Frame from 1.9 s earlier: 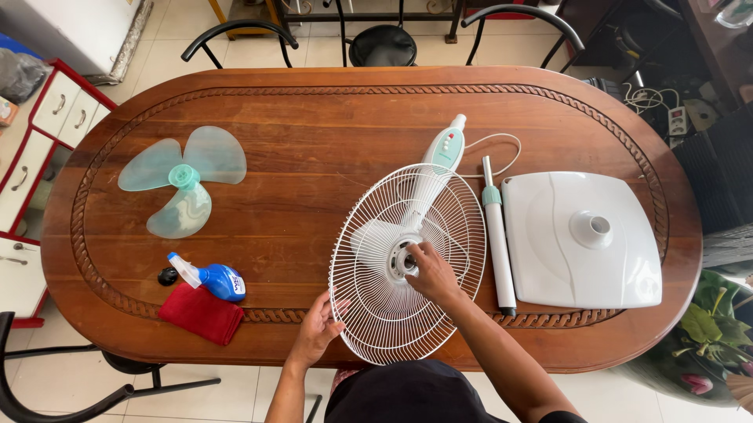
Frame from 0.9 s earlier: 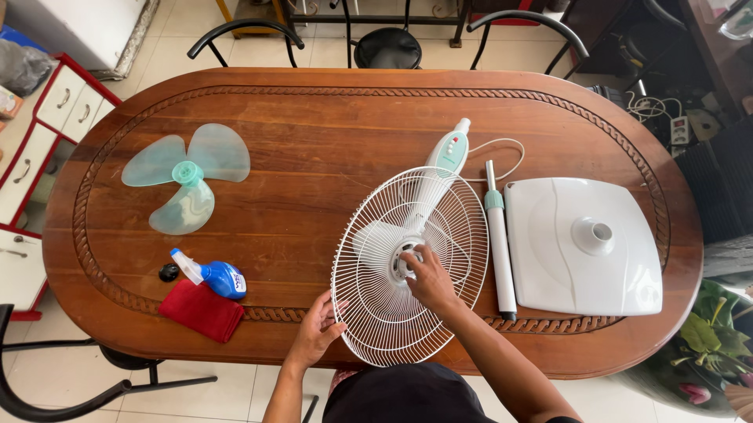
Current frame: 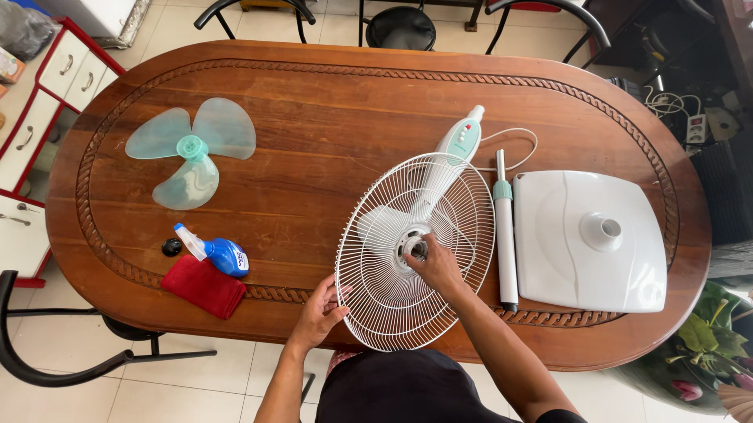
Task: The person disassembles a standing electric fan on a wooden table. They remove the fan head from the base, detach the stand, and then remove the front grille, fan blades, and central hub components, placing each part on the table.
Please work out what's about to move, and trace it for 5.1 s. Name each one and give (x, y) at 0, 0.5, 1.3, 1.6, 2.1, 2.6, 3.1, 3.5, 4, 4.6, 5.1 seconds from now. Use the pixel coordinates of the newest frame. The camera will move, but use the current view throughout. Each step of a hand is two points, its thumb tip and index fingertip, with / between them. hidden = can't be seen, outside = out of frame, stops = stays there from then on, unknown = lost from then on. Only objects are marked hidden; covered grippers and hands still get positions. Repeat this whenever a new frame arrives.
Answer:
left hand: (348, 308)/(339, 274) (346, 309)/(341, 275) (353, 286)/(325, 252) (416, 272)/(431, 242) (415, 260)/(433, 234) (411, 263)/(421, 243) (412, 262)/(420, 242) (410, 261)/(425, 228) (402, 253)/(413, 235) (403, 255)/(411, 243) (402, 259)/(408, 251)
right hand: (406, 257)/(423, 238) (410, 267)/(412, 236) (405, 253)/(426, 243) (412, 263)/(415, 240) (405, 270)/(427, 245) (418, 269)/(426, 241) (421, 267)/(424, 240) (411, 267)/(426, 245) stops

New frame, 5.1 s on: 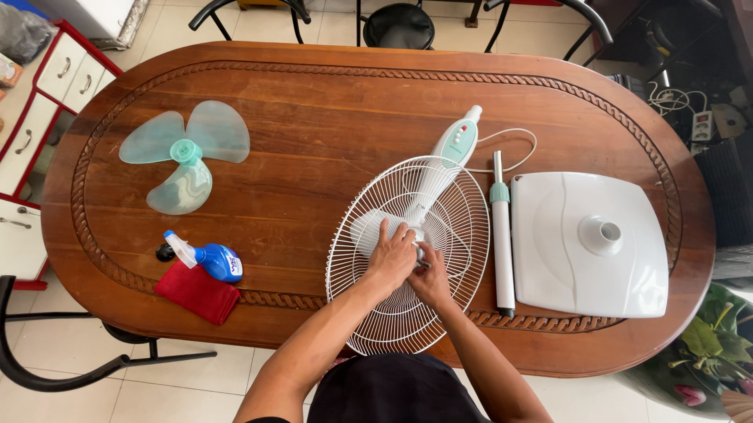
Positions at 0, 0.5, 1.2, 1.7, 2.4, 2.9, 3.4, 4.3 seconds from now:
white plastic ring nut: (419, 251) (415, 250) (420, 251) (421, 255) (417, 256) (417, 248) (400, 247) (396, 254)
left hand: (396, 265)/(403, 257) (399, 265)/(403, 255) (396, 262)/(406, 243) (403, 272)/(410, 251) (401, 286)/(410, 253) (372, 273)/(379, 243) (323, 259)/(335, 217) (315, 263)/(332, 219)
right hand: (402, 269)/(418, 241) (407, 271)/(416, 239) (405, 263)/(424, 240) (408, 267)/(424, 246) (407, 272)/(417, 243) (397, 254)/(421, 241) (382, 249)/(408, 236) (390, 244)/(413, 251)

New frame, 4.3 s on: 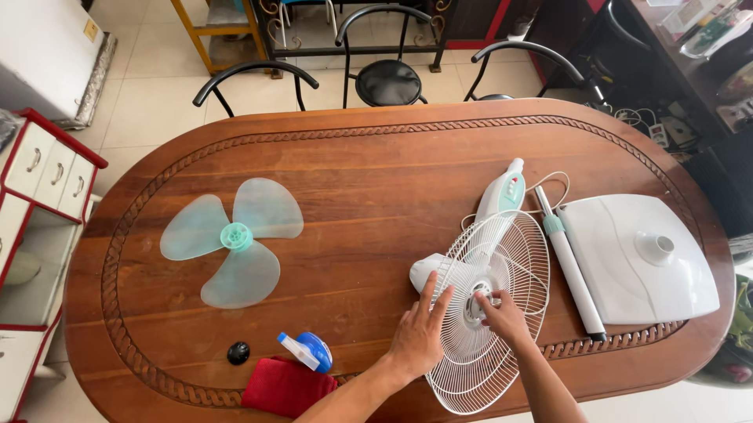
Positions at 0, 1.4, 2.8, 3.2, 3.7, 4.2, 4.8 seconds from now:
white plastic ring nut: (481, 302) (504, 325) (220, 322) (230, 319) (224, 324) stops
left hand: (433, 334)/(450, 285) (446, 364)/(438, 338) (214, 326)/(209, 323) (225, 320)/(219, 320) (214, 337)/(211, 333) (198, 361)/(188, 354) (458, 365)/(433, 338)
right hand: (478, 294)/(493, 295) (491, 343)/(498, 311) (371, 361)/(384, 332) (397, 389)/(409, 365) (449, 417)/(453, 408) (577, 419)/(549, 413) (547, 384)/(539, 372)

